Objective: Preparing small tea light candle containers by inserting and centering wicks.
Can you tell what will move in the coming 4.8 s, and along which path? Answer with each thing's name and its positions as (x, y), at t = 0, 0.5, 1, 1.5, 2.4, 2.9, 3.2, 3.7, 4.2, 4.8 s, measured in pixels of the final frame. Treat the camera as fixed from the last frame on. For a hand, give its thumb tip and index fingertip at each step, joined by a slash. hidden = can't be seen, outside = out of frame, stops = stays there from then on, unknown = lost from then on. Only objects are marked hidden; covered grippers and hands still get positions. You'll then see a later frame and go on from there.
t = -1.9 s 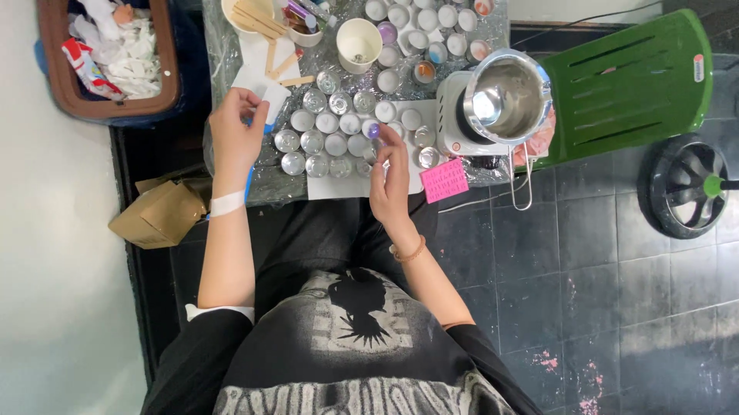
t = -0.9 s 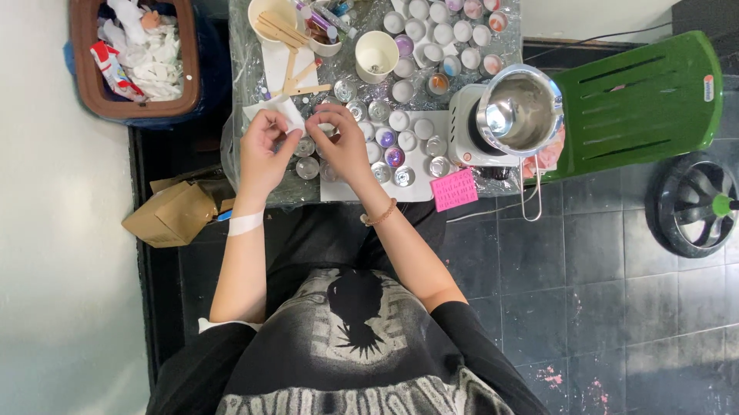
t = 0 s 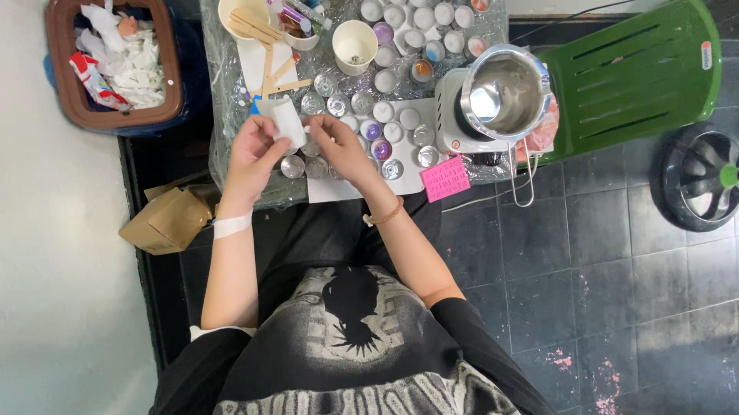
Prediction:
white sticker sheet: (283, 120) (249, 92) (254, 88) (254, 103) stops
candle wick with metal tab: hidden hidden hidden hidden (366, 124) (363, 161) (367, 166) (365, 169) (372, 174) (374, 184)
small white adhesive dot: (307, 129) (422, 164) (422, 163) (421, 162) (382, 126) (372, 160) (370, 165) (368, 168) (372, 175) (375, 184)
left hand: (289, 142)/(273, 134) (263, 113)/(258, 107) (274, 116)/(261, 98) (344, 39)/(344, 41) (370, 128)/(349, 84) (364, 168)/(339, 129) (366, 172)/(348, 131) (364, 175)/(361, 143) (370, 179)/(351, 146) (369, 187)/(356, 144)
right hand: (312, 126)/(304, 127) (412, 160)/(417, 156) (398, 157)/(403, 151) (420, 178)/(423, 177) (388, 134)/(390, 131) (375, 161)/(381, 156) (373, 167)/(379, 161) (369, 177)/(374, 168) (376, 180)/(380, 173) (380, 188)/(384, 180)

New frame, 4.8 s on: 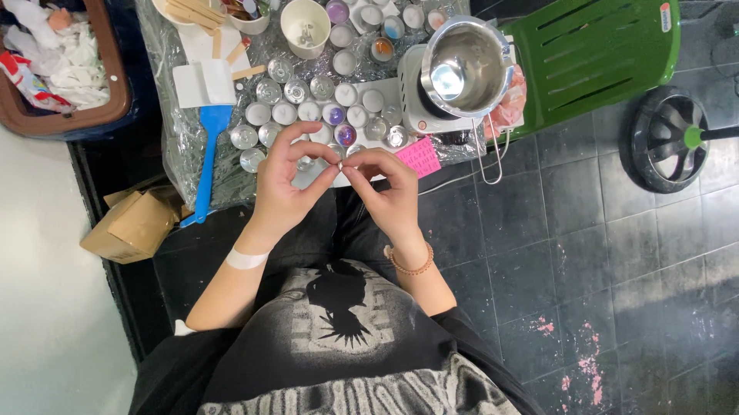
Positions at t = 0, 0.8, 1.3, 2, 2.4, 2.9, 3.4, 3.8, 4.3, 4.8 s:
candle wick with metal tab: (341, 166) (350, 198) (350, 200) (355, 207) (353, 206) (353, 202) (352, 198) (354, 195) (358, 199) (359, 200)
left hand: (336, 170)/(317, 125) (346, 195)/(324, 189) (347, 194)/(317, 199) (353, 203)/(317, 211) (351, 200)/(316, 211) (351, 197)/(332, 195) (349, 194)/(311, 212) (352, 197)/(319, 214) (355, 198)/(318, 212) (354, 199)/(311, 209)
right hand: (348, 170)/(351, 162) (355, 196)/(361, 194) (353, 200)/(361, 195) (356, 204)/(368, 204) (355, 202)/(363, 201) (359, 196)/(364, 199) (359, 202)/(362, 195) (360, 198)/(363, 194) (360, 198)/(363, 197) (369, 196)/(367, 195)

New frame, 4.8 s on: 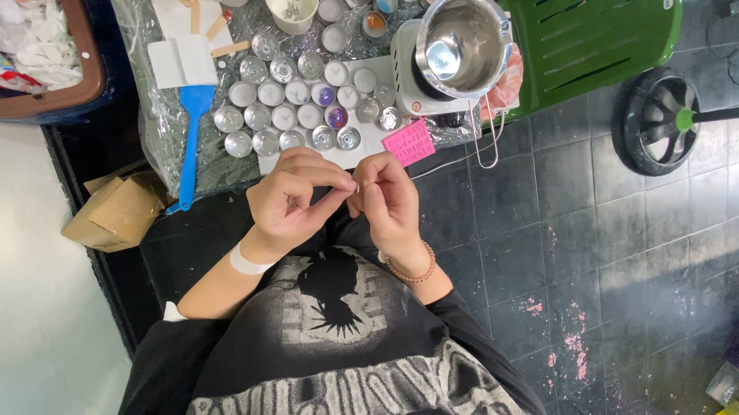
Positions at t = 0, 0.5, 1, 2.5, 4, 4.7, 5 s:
left hand: (351, 187)/(306, 198) (351, 184)/(309, 198) (352, 189)/(309, 202) (348, 182)/(301, 191) (346, 190)/(305, 179) (348, 194)/(305, 186) (347, 196)/(305, 188)

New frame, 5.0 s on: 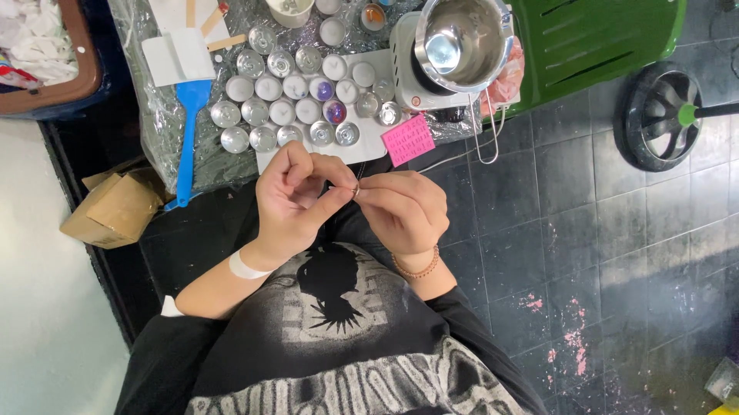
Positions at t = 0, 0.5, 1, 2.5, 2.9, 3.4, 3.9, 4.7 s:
candle wick with metal tab: (354, 191) (355, 195) (356, 195) (345, 183) (352, 185) (342, 184) (340, 192) (338, 194)
left hand: (346, 192)/(303, 184) (346, 196)/(302, 186) (349, 196)/(303, 187) (342, 185)/(305, 180) (345, 187)/(306, 183) (345, 187)/(305, 183) (341, 197)/(317, 176) (349, 202)/(351, 181)

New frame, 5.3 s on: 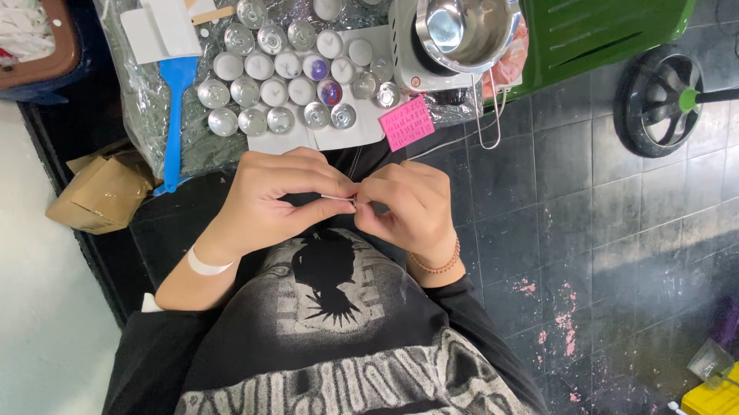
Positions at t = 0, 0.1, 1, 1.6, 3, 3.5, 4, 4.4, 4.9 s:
candle wick with metal tab: (339, 198) (340, 197) (339, 198) (340, 198) (267, 106) (293, 114) (273, 111) (274, 113) (337, 131)
aluminium tea light cup: (363, 85) (363, 85) (363, 85) (363, 85) (363, 85) (363, 85) (365, 88) (362, 94) (338, 132)
left hand: (347, 206)/(345, 193) (348, 207)/(346, 194) (347, 205)/(348, 187) (354, 200)/(355, 186) (276, 113)/(272, 98) (300, 119)/(297, 108) (282, 116)/(277, 104) (284, 118)/(279, 104) (336, 139)/(335, 128)

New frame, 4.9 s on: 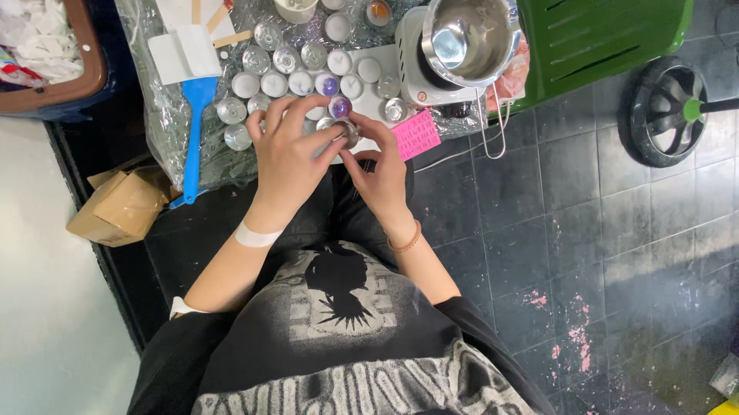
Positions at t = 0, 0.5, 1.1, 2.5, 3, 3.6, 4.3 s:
candle wick with metal tab: (344, 135) (346, 136) (341, 138) (377, 111) (368, 108) stops
aluminium tea light cup: (345, 134) (347, 135) (345, 138) (377, 111) (368, 108) stops
left hand: (343, 143)/(342, 132) (344, 138)/(338, 130) (339, 143)/(338, 136) (330, 146)/(325, 126) (290, 146)/(283, 132) (309, 145)/(303, 133) (234, 138)/(228, 130)
right hand: (341, 150)/(364, 116) (340, 153)/(363, 119) (336, 154)/(364, 124) (369, 125)/(387, 101) (370, 122)/(376, 109) (368, 120)/(376, 117) (352, 120)/(357, 109)

